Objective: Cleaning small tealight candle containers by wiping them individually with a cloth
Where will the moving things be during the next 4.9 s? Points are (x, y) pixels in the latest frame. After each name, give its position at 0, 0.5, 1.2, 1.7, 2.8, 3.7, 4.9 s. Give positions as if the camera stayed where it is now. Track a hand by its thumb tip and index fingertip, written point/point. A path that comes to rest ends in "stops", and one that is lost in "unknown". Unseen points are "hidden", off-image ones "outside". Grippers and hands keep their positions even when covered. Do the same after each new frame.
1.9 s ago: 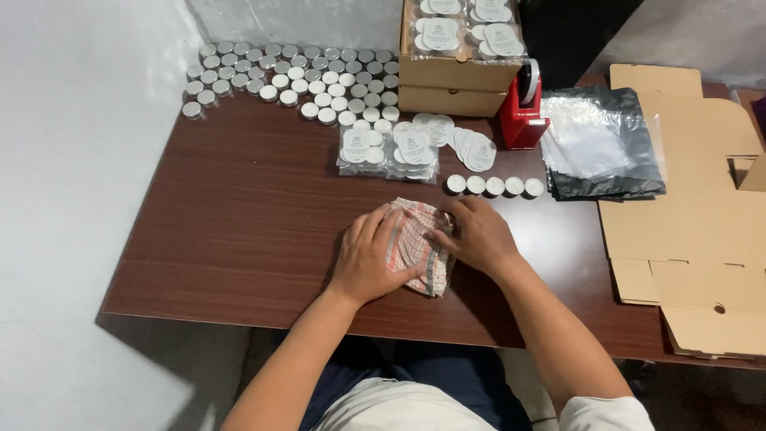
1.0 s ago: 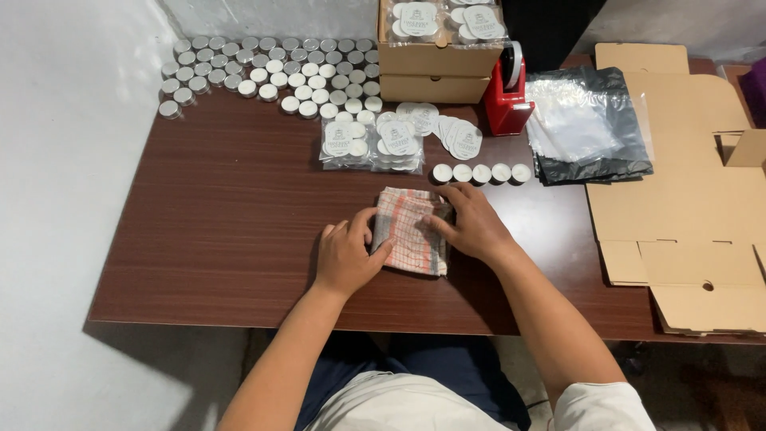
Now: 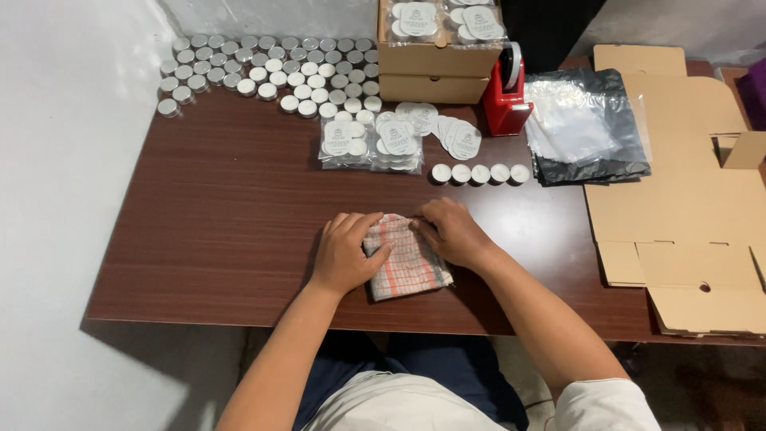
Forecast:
checkered cloth: (405, 257) (397, 255) (397, 255) (397, 255) (399, 249) (394, 252) (388, 251)
white tealight candle in metal cup: (308, 109) (308, 109) (304, 129) (345, 180) (393, 270) (398, 262) (390, 272)
left hand: (391, 246)/(381, 216) (297, 140)/(302, 121) (308, 140)/(299, 137) (354, 189)/(344, 176) (398, 301)/(384, 209) (406, 305)/(385, 212) (431, 342)/(413, 311)
right hand: (414, 227)/(415, 221) (406, 226)/(414, 222) (406, 226)/(413, 222) (411, 225)/(407, 216) (394, 284)/(392, 265) (398, 277)/(400, 256) (396, 275)/(384, 260)

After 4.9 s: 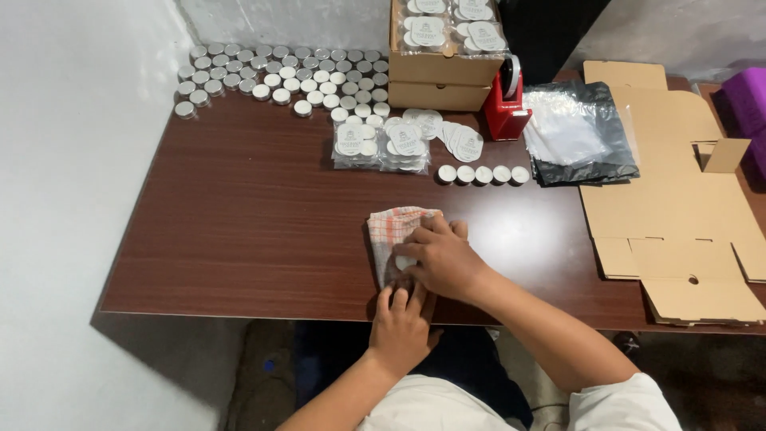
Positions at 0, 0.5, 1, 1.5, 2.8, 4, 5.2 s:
white tealight candle in metal cup: (406, 260) (406, 236) (406, 233) (407, 259) (412, 230) (415, 261) (414, 251)
left hand: (442, 331)/(424, 301) (427, 331)/(423, 311) (433, 326)/(424, 309) (441, 333)/(424, 302) (406, 283)/(391, 223) (399, 288)/(392, 221) (395, 288)/(389, 219)
right hand: (410, 266)/(397, 251) (404, 243)/(401, 230) (405, 239)/(401, 227) (410, 267)/(400, 252) (413, 241)/(413, 223) (418, 272)/(418, 258) (418, 260)/(418, 251)

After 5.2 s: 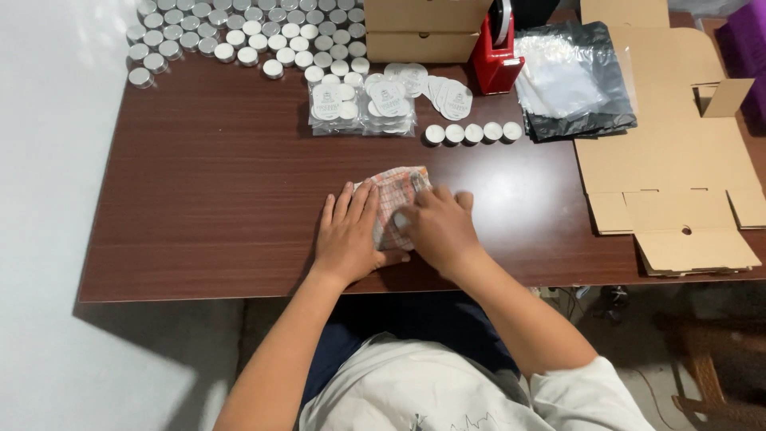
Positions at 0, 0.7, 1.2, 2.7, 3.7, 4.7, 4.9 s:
checkered cloth: (395, 210) (396, 211) (395, 212) (399, 202) (400, 208) (400, 193) (397, 201)
white tealight candle in metal cup: (403, 219) (394, 192) (396, 190) (383, 231) (399, 191) (387, 220) (397, 199)
left hand: (386, 258)/(375, 188) (390, 261)/(377, 187) (396, 243)/(375, 190) (390, 255)/(380, 189) (393, 240)/(388, 174) stops
right hand: (409, 228)/(408, 219) (400, 200)/(401, 191) (399, 199)/(399, 182) (386, 241)/(379, 220) (400, 203)/(398, 183) (388, 230)/(382, 213) (394, 213)/(394, 191)

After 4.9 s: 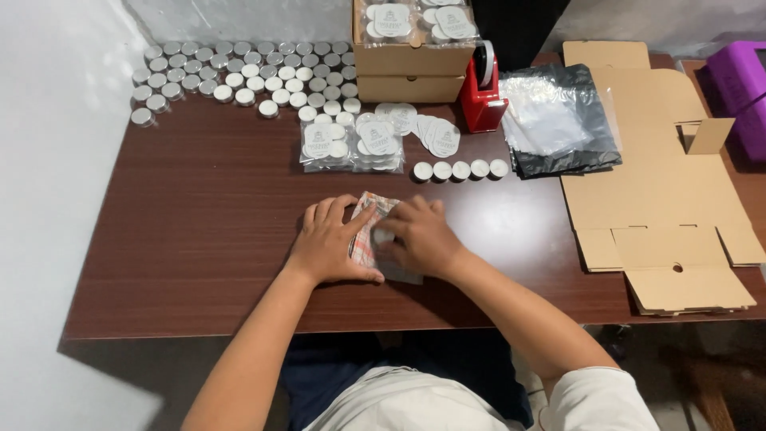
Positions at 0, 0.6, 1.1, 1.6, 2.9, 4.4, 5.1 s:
white tealight candle in metal cup: (383, 236) (376, 247) (394, 218) (377, 241) (392, 226) (400, 255) (401, 225)
right hand: (381, 249)/(380, 227) (376, 261)/(370, 240) (393, 230)/(392, 211) (378, 254)/(374, 233) (392, 242)/(389, 222) (395, 265)/(393, 249) (402, 240)/(399, 219)

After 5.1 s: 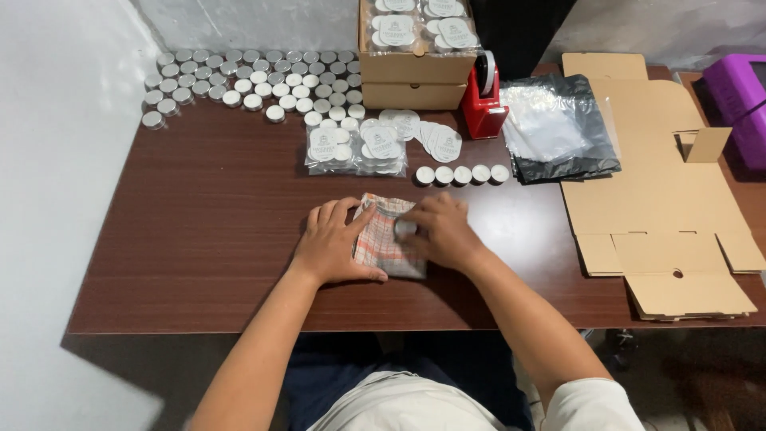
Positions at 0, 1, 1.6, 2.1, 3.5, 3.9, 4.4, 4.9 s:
white tealight candle in metal cup: (405, 227) (381, 250) (371, 243) (383, 217) (396, 216) (381, 248) (396, 212) (374, 252)
right hand: (405, 242)/(402, 222) (381, 264)/(376, 246) (373, 256)/(366, 235) (383, 232)/(383, 214) (396, 226)/(396, 208) (386, 252)/(383, 232) (397, 224)/(396, 205) (374, 263)/(369, 246)

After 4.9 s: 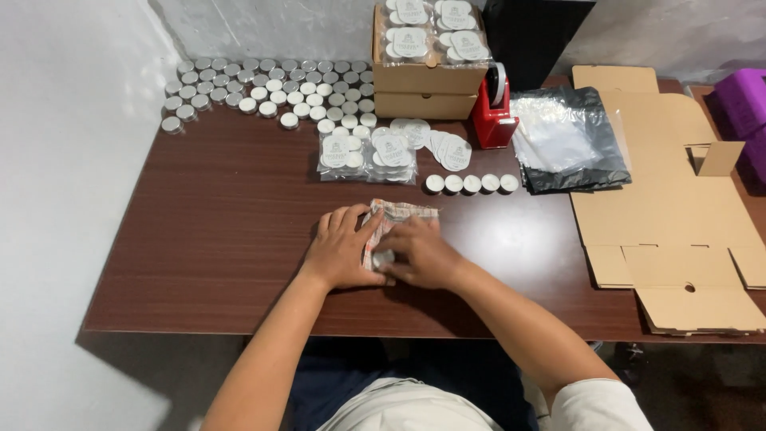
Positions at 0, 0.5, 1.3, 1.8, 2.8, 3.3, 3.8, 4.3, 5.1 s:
white tealight candle in metal cup: (383, 259) (390, 246) (408, 223) (393, 248) (404, 221) (387, 252) (390, 242) (397, 231) (384, 263)
right hand: (383, 270)/(378, 252) (390, 259)/(386, 239) (406, 233)/(408, 214) (393, 261)/(390, 242) (403, 234)/(403, 215) (385, 264)/(381, 244) (388, 256)/(384, 234) (391, 250)/(389, 230) (380, 273)/(376, 256)

